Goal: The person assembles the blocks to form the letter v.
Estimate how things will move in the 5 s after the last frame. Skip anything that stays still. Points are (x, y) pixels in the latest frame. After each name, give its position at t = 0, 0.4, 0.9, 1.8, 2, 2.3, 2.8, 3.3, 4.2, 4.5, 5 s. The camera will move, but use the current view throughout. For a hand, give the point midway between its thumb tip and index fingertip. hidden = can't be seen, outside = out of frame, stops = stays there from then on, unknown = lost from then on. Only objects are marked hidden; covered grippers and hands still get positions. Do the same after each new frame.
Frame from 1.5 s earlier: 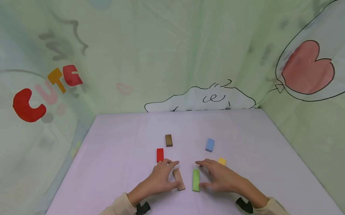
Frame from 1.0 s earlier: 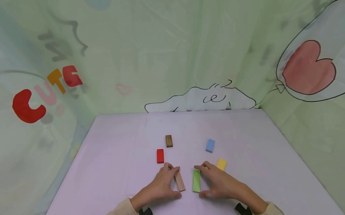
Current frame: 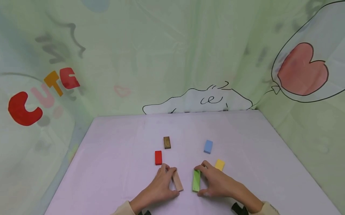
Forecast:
light tan wooden block: (177, 181) (178, 175) (182, 172) (186, 170) stops
green block: (196, 180) (195, 175) (195, 171) stops
left hand: (187, 181) (187, 175) (191, 172) (194, 170) (194, 170) (194, 170) (194, 170) (195, 169) (188, 175) (189, 180) (190, 183)
right hand: (203, 182) (202, 176) (202, 172) (203, 171) (203, 171) (202, 171) (202, 171) (202, 171) (214, 148) stops

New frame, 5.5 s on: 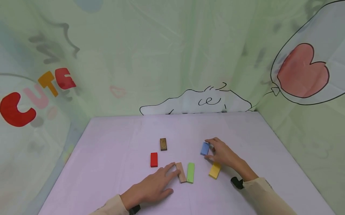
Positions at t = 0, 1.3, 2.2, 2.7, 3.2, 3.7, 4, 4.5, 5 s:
blue block: (205, 149) (205, 150) (201, 152) (197, 153) (194, 155) stops
left hand: (185, 181) (189, 172) stops
right hand: (213, 150) (213, 151) (209, 153) (205, 154) (202, 156) stops

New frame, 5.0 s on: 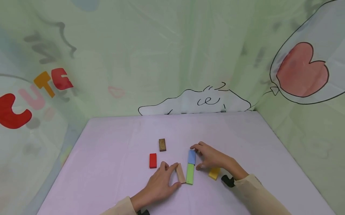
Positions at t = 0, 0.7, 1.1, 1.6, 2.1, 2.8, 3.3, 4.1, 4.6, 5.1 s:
yellow block: (215, 173) (215, 173) (215, 173) (215, 170) (213, 168) (210, 158) (209, 157) (205, 151) (200, 145) (196, 144)
right hand: (201, 159) (214, 160) (221, 169) (222, 173) (221, 170) (218, 160) (218, 158) (213, 153) (209, 146) (205, 145)

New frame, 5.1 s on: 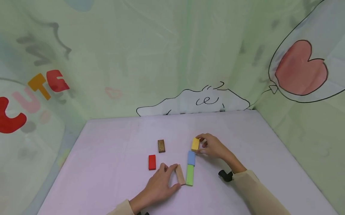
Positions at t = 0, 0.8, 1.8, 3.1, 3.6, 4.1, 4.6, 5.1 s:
left hand: (188, 175) (188, 174) (188, 174) (188, 174) (188, 174) (175, 163) (160, 161) (160, 161)
right hand: (205, 145) (201, 145) (201, 146) (198, 163) stops

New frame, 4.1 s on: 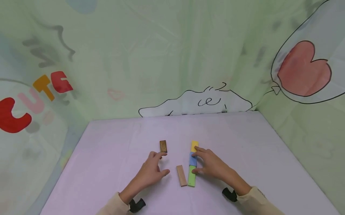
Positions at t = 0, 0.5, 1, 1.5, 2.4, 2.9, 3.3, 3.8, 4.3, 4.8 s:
red block: (154, 163) (154, 163) (154, 163) (154, 163) (158, 159) (163, 158) (167, 158) (171, 156) (175, 156) (176, 159)
left hand: (177, 164) (162, 162) (162, 162) (162, 163) (167, 159) (172, 159) (176, 158) (179, 157) (183, 157) (184, 159)

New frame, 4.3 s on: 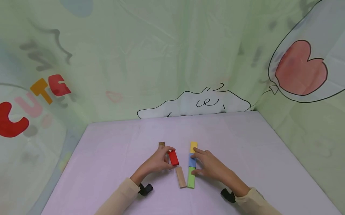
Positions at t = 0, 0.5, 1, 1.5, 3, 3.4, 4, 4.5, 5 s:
left hand: (182, 158) (183, 160) (184, 161) (184, 161) (172, 147) stops

